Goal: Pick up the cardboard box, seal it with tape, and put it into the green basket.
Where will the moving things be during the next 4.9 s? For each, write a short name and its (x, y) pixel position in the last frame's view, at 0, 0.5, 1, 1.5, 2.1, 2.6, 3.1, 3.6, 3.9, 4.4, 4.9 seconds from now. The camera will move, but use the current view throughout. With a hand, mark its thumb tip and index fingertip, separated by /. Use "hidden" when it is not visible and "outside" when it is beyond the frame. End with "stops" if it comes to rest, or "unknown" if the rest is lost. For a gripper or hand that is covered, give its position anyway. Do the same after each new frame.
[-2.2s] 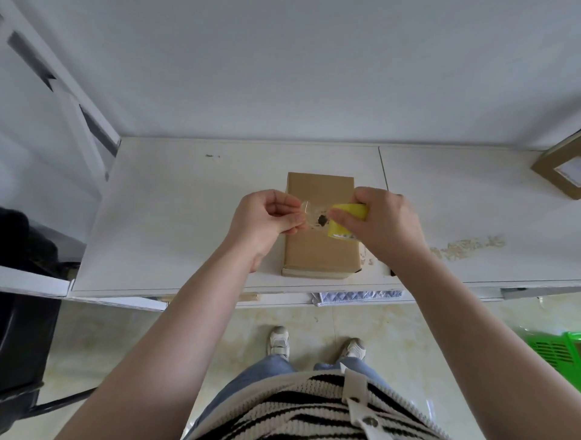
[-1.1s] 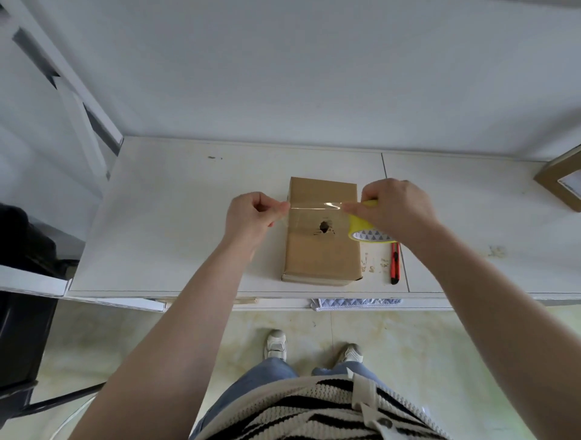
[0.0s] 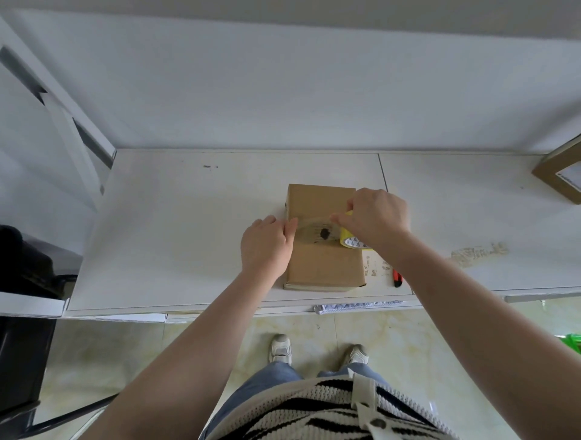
cardboard box with a hole and white label: (324, 237) (324, 237) (324, 237) (328, 238) (329, 239) (318, 236) (303, 235) (326, 243) (314, 245) (333, 237) (325, 236)
yellow tape roll: (359, 231) (389, 242) (384, 244) (383, 245) (385, 246) (380, 244) (358, 234) (355, 222) (339, 227) (379, 210) (375, 224)
left hand: (288, 217)/(281, 239) (288, 221)/(281, 245) (291, 227)/(286, 255) (342, 217)/(324, 185) (351, 208)/(339, 178) (349, 227)/(323, 190) (332, 221)/(293, 184) (326, 216)/(297, 188) (306, 221)/(285, 201) (265, 237)/(272, 235) (310, 208)/(296, 203)
right hand: (332, 209)/(351, 212) (358, 223)/(385, 235) (356, 227)/(378, 239) (356, 227)/(379, 239) (357, 226)/(377, 239) (356, 224)/(373, 238) (341, 214)/(346, 226) (316, 199)/(340, 198) (304, 211)/(330, 216) (350, 195)/(373, 198) (339, 200)/(366, 208)

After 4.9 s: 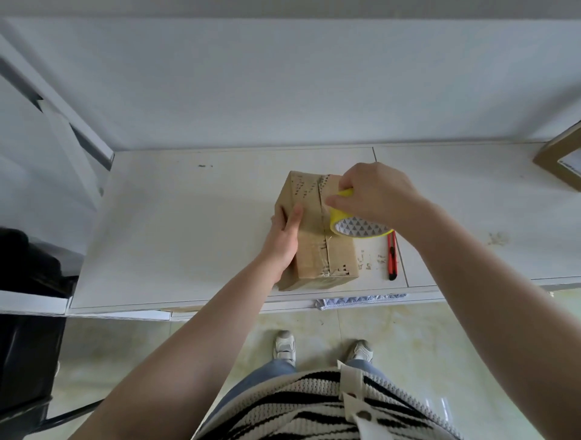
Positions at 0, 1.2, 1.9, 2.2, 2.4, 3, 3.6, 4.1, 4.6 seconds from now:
cardboard box with a hole and white label: (316, 230) (312, 233) (307, 229) (302, 227) (293, 230) (285, 235) (294, 225) (309, 226) (295, 227)
yellow tape roll: (360, 217) (367, 245) (345, 223) (361, 222) (335, 226) (350, 231) (359, 230) (354, 215) (358, 226)
left hand: (298, 203)/(287, 199) (317, 216)/(278, 205) (311, 204)/(280, 186) (300, 209)/(268, 190) (272, 216)/(249, 206) (255, 224)/(266, 225) (293, 223)/(269, 215) (312, 199)/(288, 176) (276, 209)/(257, 193)
right hand: (325, 194)/(351, 201) (335, 221)/(358, 234) (316, 203)/(339, 219) (323, 201)/(355, 208) (314, 213)/(336, 221) (314, 219)/(345, 221) (324, 214)/(348, 221) (321, 201)/(340, 213) (315, 206)/(345, 211)

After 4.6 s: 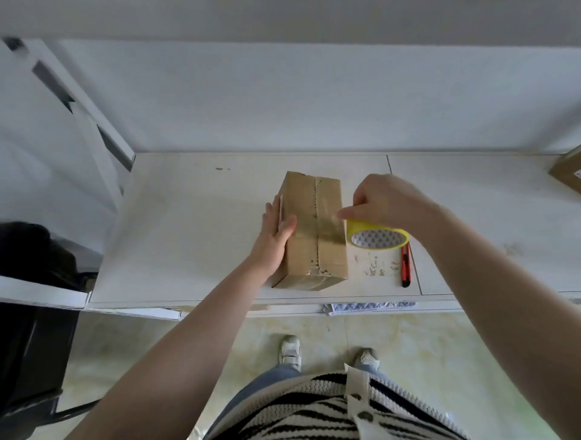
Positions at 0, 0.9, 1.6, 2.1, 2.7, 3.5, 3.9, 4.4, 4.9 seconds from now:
cardboard box with a hole and white label: (311, 230) (304, 234) (320, 236) (313, 238) (309, 243) (311, 243) (306, 243) stops
yellow tape roll: (377, 231) (359, 249) (358, 227) (376, 232) (386, 240) (371, 250) (370, 249) (382, 247) (370, 248)
left hand: (295, 213)/(276, 196) (289, 215)/(284, 214) (310, 213)/(288, 191) (300, 220)/(277, 204) (278, 226)/(276, 224) (330, 199)/(310, 164) (342, 223)/(322, 190) (345, 225)/(324, 189) (350, 234)/(323, 190)
right hand: (335, 211)/(364, 216) (331, 226)/(350, 238) (333, 202)/(352, 219) (340, 206)/(368, 216) (344, 219)/(375, 226) (343, 235)/(362, 241) (342, 228)/(369, 241) (352, 234)/(375, 241) (354, 237)/(367, 249)

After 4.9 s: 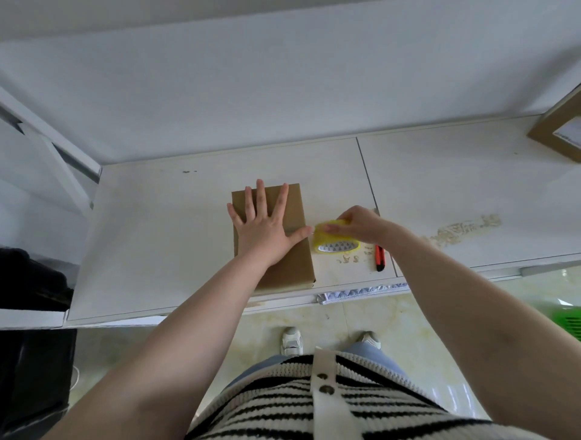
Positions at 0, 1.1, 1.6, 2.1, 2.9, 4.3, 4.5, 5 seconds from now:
yellow tape roll: (336, 237) (335, 233) (335, 233) (335, 233) (335, 233) (342, 250) (351, 244) (345, 242)
red utility knife: (379, 254) (379, 254) (359, 182) (333, 237) (344, 211) (369, 249) stops
left hand: (311, 225)/(282, 183) (312, 226)/(283, 182) (313, 224)/(284, 183) (304, 223)/(275, 182) (304, 224)/(275, 182) (303, 222)/(275, 183) (308, 222)/(291, 183) (333, 217)/(333, 218)
right hand: (319, 228)/(337, 238) (375, 229)/(390, 228) (355, 177)/(355, 186) (325, 226)/(328, 236) (347, 203)/(340, 214) (343, 242)/(340, 239) (357, 231)/(356, 227) (344, 231)/(341, 220)

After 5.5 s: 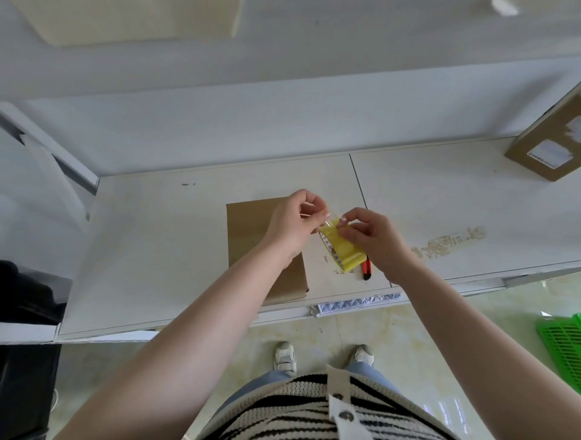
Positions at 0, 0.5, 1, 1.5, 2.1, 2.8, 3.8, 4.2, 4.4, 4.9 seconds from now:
cardboard box with a hole and white label: (265, 250) (265, 250) (265, 250) (265, 250) (265, 250) (265, 250) (265, 247) (264, 246) (264, 247) (267, 235)
yellow tape roll: (342, 246) (338, 247) (339, 234) (338, 213) (350, 232) (343, 241) stops
left hand: (326, 213)/(324, 212) (323, 215)/(323, 213) (328, 205)/(322, 215) (317, 193)/(325, 201) (333, 218)/(327, 232) (324, 232)/(328, 225) (267, 235)/(223, 210) (283, 219)/(263, 187) (281, 219)/(263, 191) (271, 200)/(225, 195)
right hand: (339, 229)/(340, 229) (339, 226)/(341, 237) (337, 220)/(346, 203) (361, 199)/(359, 197) (366, 226)/(362, 228) (353, 247)/(355, 246) (288, 243)/(294, 231) (291, 236)/(287, 244) (290, 237)/(288, 245) (279, 217)/(282, 193)

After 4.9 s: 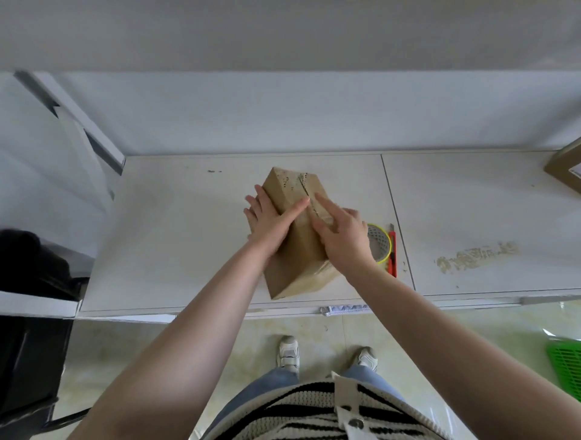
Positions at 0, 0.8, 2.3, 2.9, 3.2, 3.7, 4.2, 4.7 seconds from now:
cardboard box with a hole and white label: (300, 232) (293, 228) outside outside outside outside outside outside
left hand: (309, 197)/(258, 187) (272, 212)/(279, 214) outside outside outside outside outside outside
right hand: (315, 215)/(319, 190) (320, 208)/(323, 192) outside outside outside outside outside outside

